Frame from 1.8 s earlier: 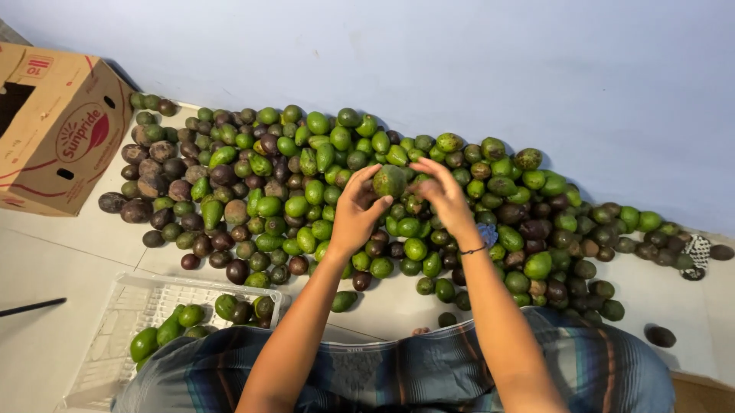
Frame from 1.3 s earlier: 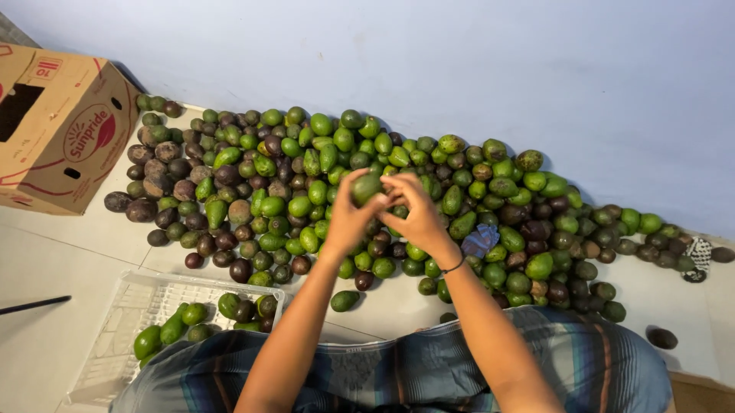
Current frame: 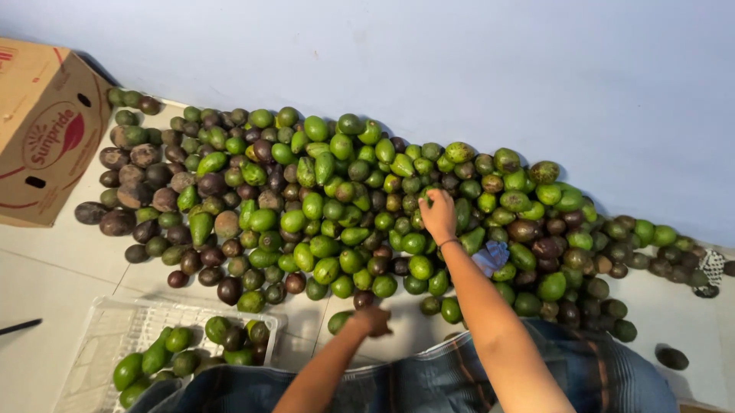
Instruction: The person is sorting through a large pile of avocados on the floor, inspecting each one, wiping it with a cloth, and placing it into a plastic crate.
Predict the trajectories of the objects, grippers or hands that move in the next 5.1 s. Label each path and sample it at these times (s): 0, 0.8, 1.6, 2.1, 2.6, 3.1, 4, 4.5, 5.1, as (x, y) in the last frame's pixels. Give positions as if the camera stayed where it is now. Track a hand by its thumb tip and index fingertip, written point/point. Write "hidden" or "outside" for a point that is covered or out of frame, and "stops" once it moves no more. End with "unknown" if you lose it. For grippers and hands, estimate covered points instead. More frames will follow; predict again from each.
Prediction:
pear-shaped bright green avocado: (402, 165) (408, 157) (430, 240) (437, 271) (435, 263) (450, 259) (435, 252) (421, 247) (424, 252)
left hand: (391, 334)/(383, 324) (381, 287)/(383, 283) (403, 223)/(384, 188) (382, 223)/(390, 202) (399, 226)/(391, 203) (386, 211)/(374, 205) (408, 227)/(393, 196) (385, 217)/(380, 197) (391, 221)/(392, 196)
right hand: (422, 199)/(428, 196) (403, 170)/(414, 151) (379, 219)/(408, 166) (399, 235)/(397, 179) (402, 229)/(403, 180) (404, 225)/(407, 177) (389, 223)/(411, 176) (393, 231)/(400, 188) (405, 231)/(403, 191)

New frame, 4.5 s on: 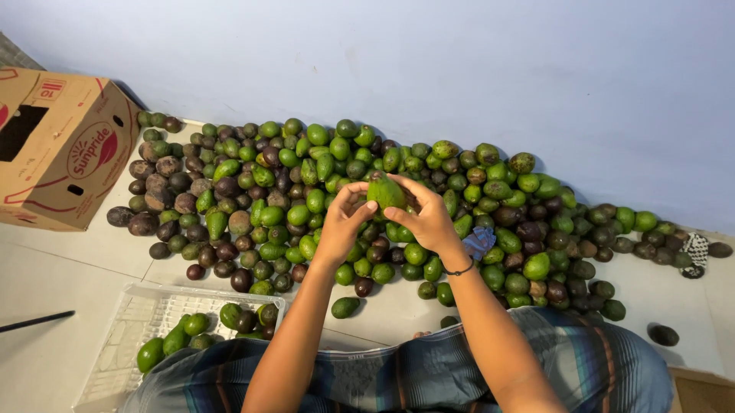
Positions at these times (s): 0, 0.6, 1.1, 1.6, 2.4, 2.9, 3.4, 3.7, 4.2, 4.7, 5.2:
blue cloth: (479, 242) (479, 242) (479, 242) (479, 242) (484, 231) (396, 188) (403, 192) (405, 188) (405, 188) (405, 184) (410, 188)
pear-shaped bright green avocado: (387, 195) (390, 199) (390, 197) (387, 197) (375, 205) (375, 198) (384, 198) (404, 214) (404, 214) (390, 196) (407, 215)
left hand: (377, 202)/(373, 187) (381, 205)/(384, 185) (379, 202)/(384, 184) (369, 197)/(384, 184) (384, 217)/(376, 188) (395, 213)/(372, 175) (400, 209)/(376, 178) (414, 227)/(396, 191) (414, 234)/(401, 197) (398, 207)/(387, 187) (413, 230)/(405, 200)
right hand: (382, 212)/(389, 176) (393, 213)/(392, 180) (390, 220)/(393, 179) (395, 214)/(391, 176) (482, 227)/(492, 225) (393, 200)/(394, 169) (404, 195)/(403, 175) (413, 181)/(393, 180) (411, 178)/(396, 177) (414, 190)/(402, 172) (421, 182)/(398, 177)

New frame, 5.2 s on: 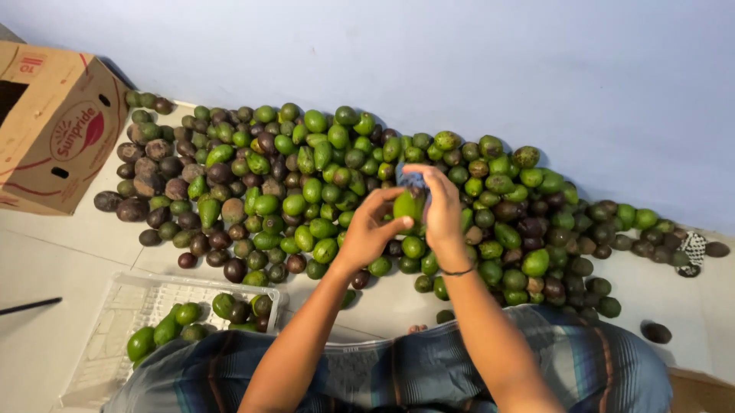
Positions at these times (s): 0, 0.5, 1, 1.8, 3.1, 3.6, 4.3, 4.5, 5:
pear-shaped bright green avocado: (408, 206) (410, 204) (400, 197) (383, 185) (405, 201) (400, 203) stops
left hand: (414, 222)/(406, 190) (412, 218)/(408, 187) (405, 209)/(397, 179) (397, 197)/(378, 173) (416, 218)/(406, 186) (408, 214)/(401, 182) (406, 214)/(399, 183) stops
right hand: (425, 173)/(401, 167) (415, 170)/(395, 170) (428, 179)/(407, 164) (406, 193)/(403, 165) (435, 174)/(417, 163) (403, 181)/(398, 178) (414, 181)/(394, 172) (418, 173)/(394, 175) (416, 171)/(389, 166)

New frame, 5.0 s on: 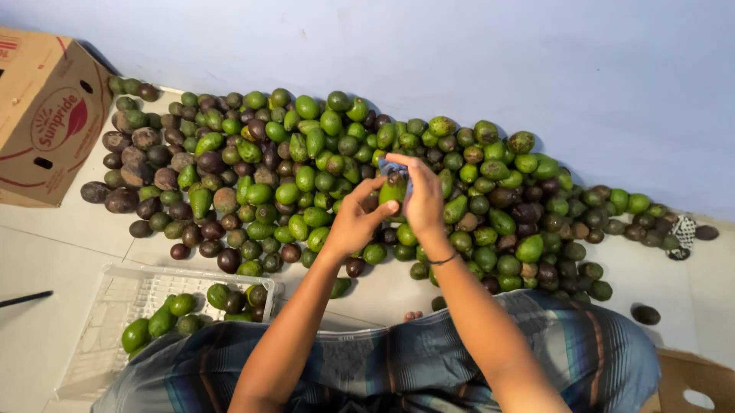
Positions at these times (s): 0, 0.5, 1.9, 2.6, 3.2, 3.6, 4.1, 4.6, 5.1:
blue cloth: (392, 166) (400, 167) (396, 159) (401, 167) (399, 158) (398, 160) (396, 160) (408, 167) (402, 160)
left hand: (397, 204)/(393, 179) (403, 200)/(387, 174) (413, 209)/(394, 172) (409, 215)/(396, 175) (404, 203)/(388, 161) (401, 196)/(380, 165) (401, 197)/(384, 166) stops
right hand: (410, 162)/(383, 157) (416, 169)/(397, 155) (411, 162)/(396, 151) (423, 150)/(401, 160) (412, 168)/(396, 158) (410, 171)/(396, 160) (413, 166)/(394, 162) (427, 156)/(402, 151) (411, 176)/(399, 150)

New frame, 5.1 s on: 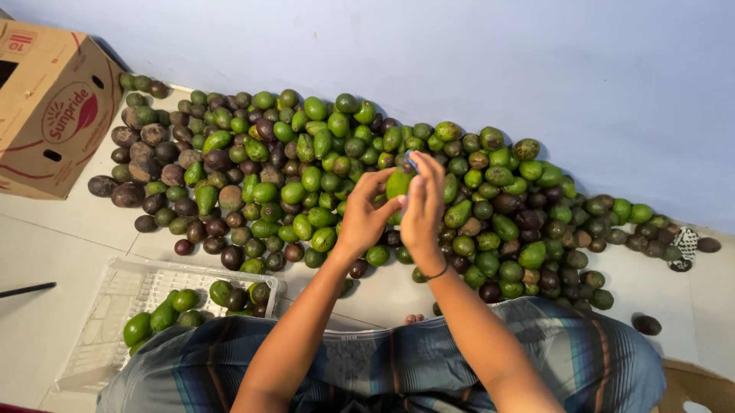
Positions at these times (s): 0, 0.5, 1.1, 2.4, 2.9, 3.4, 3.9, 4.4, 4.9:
blue cloth: (410, 162) (405, 166) (411, 165) (412, 162) (413, 156) (407, 169) (407, 166) (462, 202) (484, 211)
pear-shaped bright green avocado: (399, 186) (398, 188) (392, 184) (409, 194) (401, 188) (389, 182) (401, 191) (388, 196) (382, 187)
left hand: (405, 199)/(395, 169) (410, 202)/(401, 171) (391, 187)/(389, 176) (413, 213)/(408, 175) (406, 200)/(399, 168) (406, 191)/(395, 167) (415, 200)/(401, 172) (379, 182)/(394, 174) (392, 192)/(384, 163)
right hand: (419, 178)/(407, 152) (441, 166)/(412, 158) (426, 171)/(411, 161) (426, 159)/(414, 159) (423, 161)/(413, 159) (403, 173)/(398, 164) (424, 176)/(405, 167) (480, 184)/(473, 187) (436, 162)/(421, 160)

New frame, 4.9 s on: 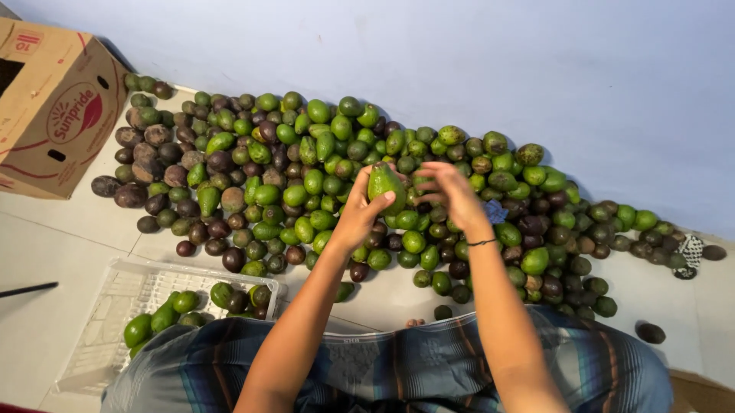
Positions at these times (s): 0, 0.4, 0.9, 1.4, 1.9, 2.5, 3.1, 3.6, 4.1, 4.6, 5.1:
pear-shaped bright green avocado: (386, 188) (403, 176) (401, 179) (400, 175) (407, 179) (411, 181) (356, 185) (235, 317) (249, 298) hidden hidden
left hand: (396, 193)/(389, 165) (395, 187)/(380, 169) (384, 176)/(392, 168) (407, 198)/(390, 153) (408, 198)/(399, 157) (392, 197)/(405, 166) (368, 179)/(351, 159) (288, 158)/(286, 149) (288, 164)/(287, 158) (293, 183)/(295, 181) (308, 189)/(310, 189)
right hand: (439, 165)/(424, 163) (395, 197)/(408, 161) (391, 198)/(410, 168) (407, 189)/(416, 166) (408, 189)/(421, 169) (408, 183)/(411, 163) (359, 197)/(363, 176) (268, 291)/(270, 277) (277, 284)/(275, 282) (332, 168)/(339, 158) (318, 167)/(335, 156)

